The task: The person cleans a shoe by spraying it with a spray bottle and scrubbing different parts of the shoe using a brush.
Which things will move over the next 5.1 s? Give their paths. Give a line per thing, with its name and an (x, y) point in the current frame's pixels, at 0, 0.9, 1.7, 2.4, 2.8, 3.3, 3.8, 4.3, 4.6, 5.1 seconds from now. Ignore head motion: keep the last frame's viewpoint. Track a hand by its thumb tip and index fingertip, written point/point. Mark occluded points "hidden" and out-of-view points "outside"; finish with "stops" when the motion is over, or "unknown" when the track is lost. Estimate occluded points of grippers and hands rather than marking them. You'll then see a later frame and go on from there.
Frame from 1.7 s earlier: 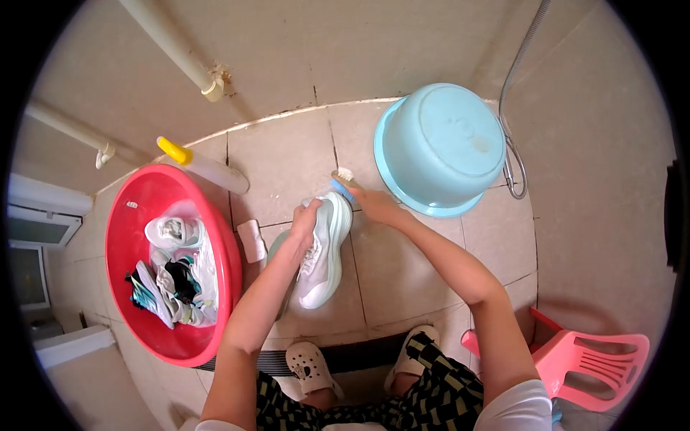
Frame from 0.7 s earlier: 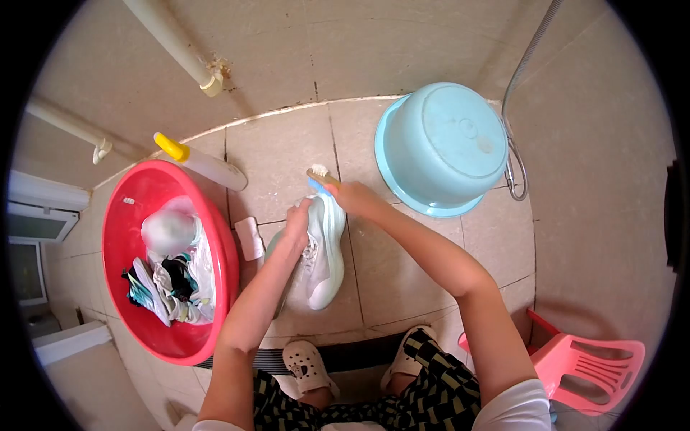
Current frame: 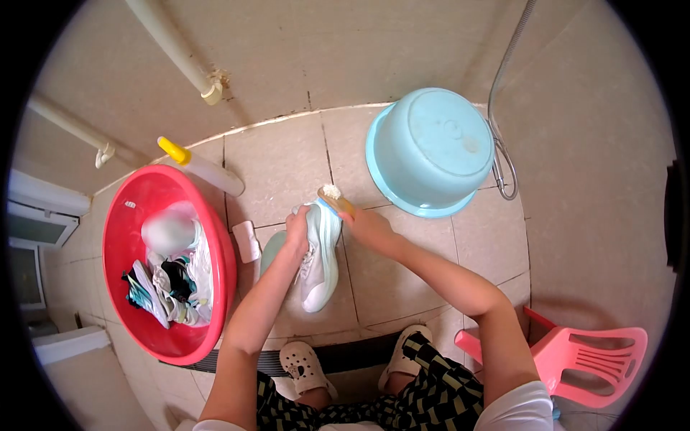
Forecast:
white and mint sneaker: (320, 258) (330, 250) (341, 248) (337, 251) (337, 253) (335, 254) (351, 253) (348, 250) (340, 251) (334, 255)
wooden scrub brush with blue bristles: (335, 201) (337, 226) (328, 182) (347, 240) (353, 251) (320, 216) (326, 186) (347, 221) (351, 242) (334, 237)
left hand: (305, 207)/(309, 211) (301, 204)/(309, 206) (311, 202)/(318, 203) (305, 207)/(315, 211) (300, 208)/(314, 208) (295, 214)/(315, 206) (342, 222)/(341, 215) (333, 224)/(334, 212) (316, 213)/(327, 210) (304, 211)/(322, 210)
right hand: (340, 212)/(352, 223) (347, 245)/(363, 251) (333, 192)/(345, 208) (358, 255)/(369, 265) (366, 266)/(376, 274) (330, 231)/(342, 239) (333, 199)/(348, 210) (357, 233)/(368, 247) (362, 257)/(372, 265) (346, 253)/(357, 258)

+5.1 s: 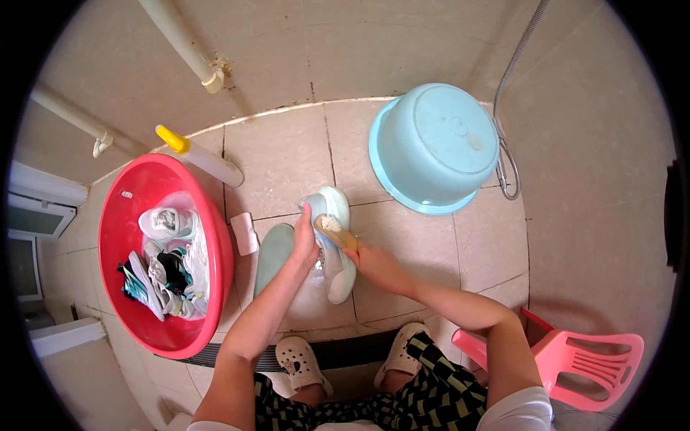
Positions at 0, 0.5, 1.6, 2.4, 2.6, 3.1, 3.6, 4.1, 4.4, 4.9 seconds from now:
white and mint sneaker: (334, 250) (338, 245) (354, 232) (355, 230) (351, 230) (346, 234) (349, 231) stops
wooden scrub brush with blue bristles: (335, 232) (312, 209) (358, 199) (389, 235) (382, 222) (349, 223) (380, 224) (335, 211) (353, 216) (386, 232)
left hand: (305, 204)/(323, 204) (302, 214)/(319, 210) (313, 219)/(309, 206) (313, 215)/(312, 202) (311, 218)/(309, 205) (309, 223)/(308, 206) (310, 219)/(308, 205) stops
right hand: (346, 248)/(358, 253) (322, 225)/(341, 224) (367, 213)/(381, 221) (398, 250)/(415, 251) (391, 238)/(406, 241) (359, 240)/(377, 238) (390, 240)/(408, 238) (347, 227)/(363, 226) (363, 230)/(378, 231) (394, 246)/(410, 242)

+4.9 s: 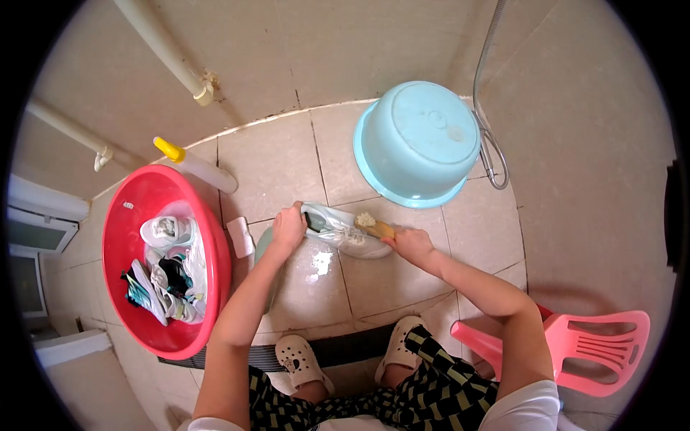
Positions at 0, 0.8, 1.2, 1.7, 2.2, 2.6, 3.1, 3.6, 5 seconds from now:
white and mint sneaker: (342, 231) (336, 239) (336, 232) (310, 207) (322, 204) (297, 215) (297, 220) stops
wooden scrub brush with blue bristles: (373, 226) (304, 209) (314, 191) (330, 184) (359, 197) (359, 207) (339, 184) (354, 190) (347, 200)
left hand: (301, 214)/(300, 206) (307, 214)/(304, 201) (307, 211)/(304, 200) (276, 218)/(261, 215) (332, 252)/(328, 243) (350, 216)/(338, 217) (351, 215)/(343, 208) stops
right hand: (381, 239)/(398, 235) (315, 226)/(332, 224) (318, 203)/(337, 207) (339, 200)/(355, 210) (369, 210)/(378, 222) (371, 225)/(383, 232) (344, 199)/(363, 201) (363, 207)/(379, 217) (356, 215)/(373, 223)

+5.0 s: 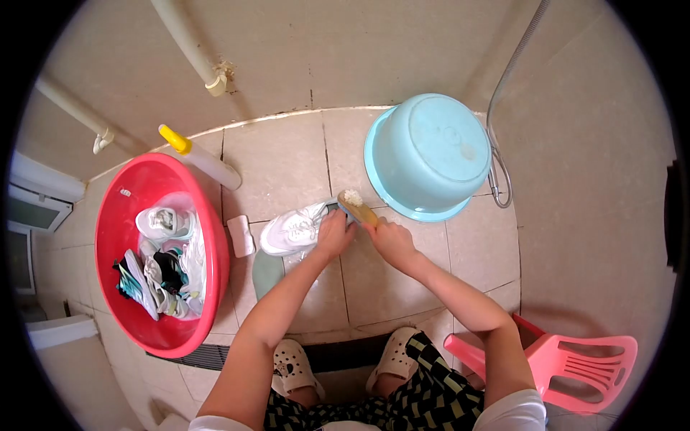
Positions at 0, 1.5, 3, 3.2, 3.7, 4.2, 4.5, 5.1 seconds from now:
wooden scrub brush with blue bristles: (357, 209) (354, 206) (360, 207) (354, 202) (351, 193) (369, 189) (365, 208) (356, 193)
right hand: (366, 225)/(380, 234) (361, 221)/(378, 228) (372, 222)/(374, 239) (364, 216)/(366, 231) (360, 199)/(357, 221) (375, 198)/(370, 215) (375, 220)/(374, 247) (365, 199)/(364, 226)

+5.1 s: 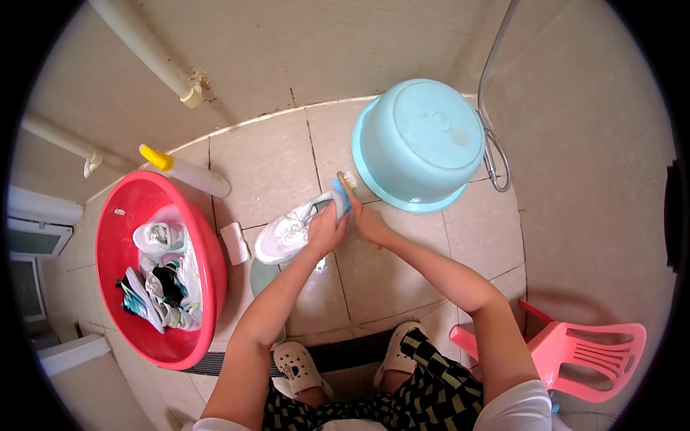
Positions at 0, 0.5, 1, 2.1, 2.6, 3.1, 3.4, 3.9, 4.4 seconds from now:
white and mint sneaker: (298, 230) (298, 229) (297, 230) (288, 200) stops
wooden scrub brush with blue bristles: (345, 191) (352, 189) (343, 197) (350, 203) (327, 199) (332, 188) (335, 214) (331, 211) (344, 204)
left hand: (346, 216)/(340, 204) (346, 217)/(336, 208) (344, 217)/(338, 206) (329, 230)/(322, 223) (331, 222)/(326, 219) (326, 232)/(322, 227) (322, 234)/(314, 225) (322, 238)/(313, 231) (320, 236)/(312, 224)
right hand: (354, 197)/(357, 224) (362, 199)/(364, 219) (355, 205)/(356, 226) (363, 213)/(366, 237) (334, 219)/(354, 222) (339, 200)/(355, 210) (350, 228)/(368, 239) (341, 225)/(363, 231) (356, 219)/(374, 229)

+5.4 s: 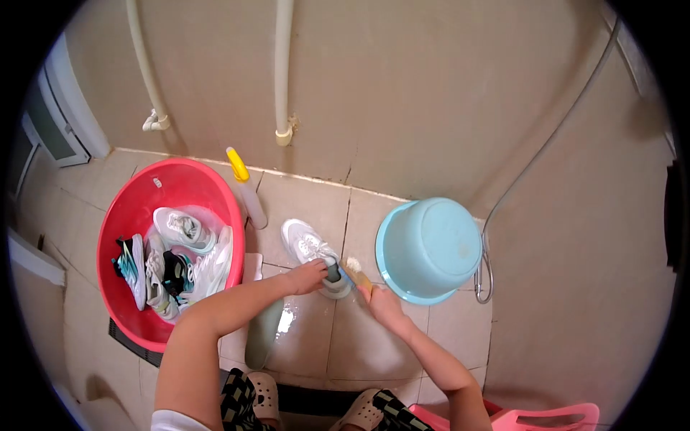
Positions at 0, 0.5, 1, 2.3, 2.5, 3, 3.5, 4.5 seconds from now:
white and mint sneaker: (313, 253) (308, 255) (326, 258) (331, 277) (326, 274) (324, 276) stops
wooden scrub brush with blue bristles: (356, 276) (350, 273) (365, 268) (359, 267) (338, 275) (340, 255) (337, 280) (338, 281)
left hand: (322, 287)/(326, 276) (322, 288)/(321, 281) (322, 279)/(323, 276) (327, 262)/(326, 269) (327, 265)/(330, 272) stops
right hand: (360, 288)/(373, 297) (353, 286)/(369, 294) (371, 279)/(377, 292) (366, 283)/(370, 293) (345, 290)/(352, 299) (344, 267)/(351, 281) (342, 295)/(349, 305) (343, 295)/(346, 308)

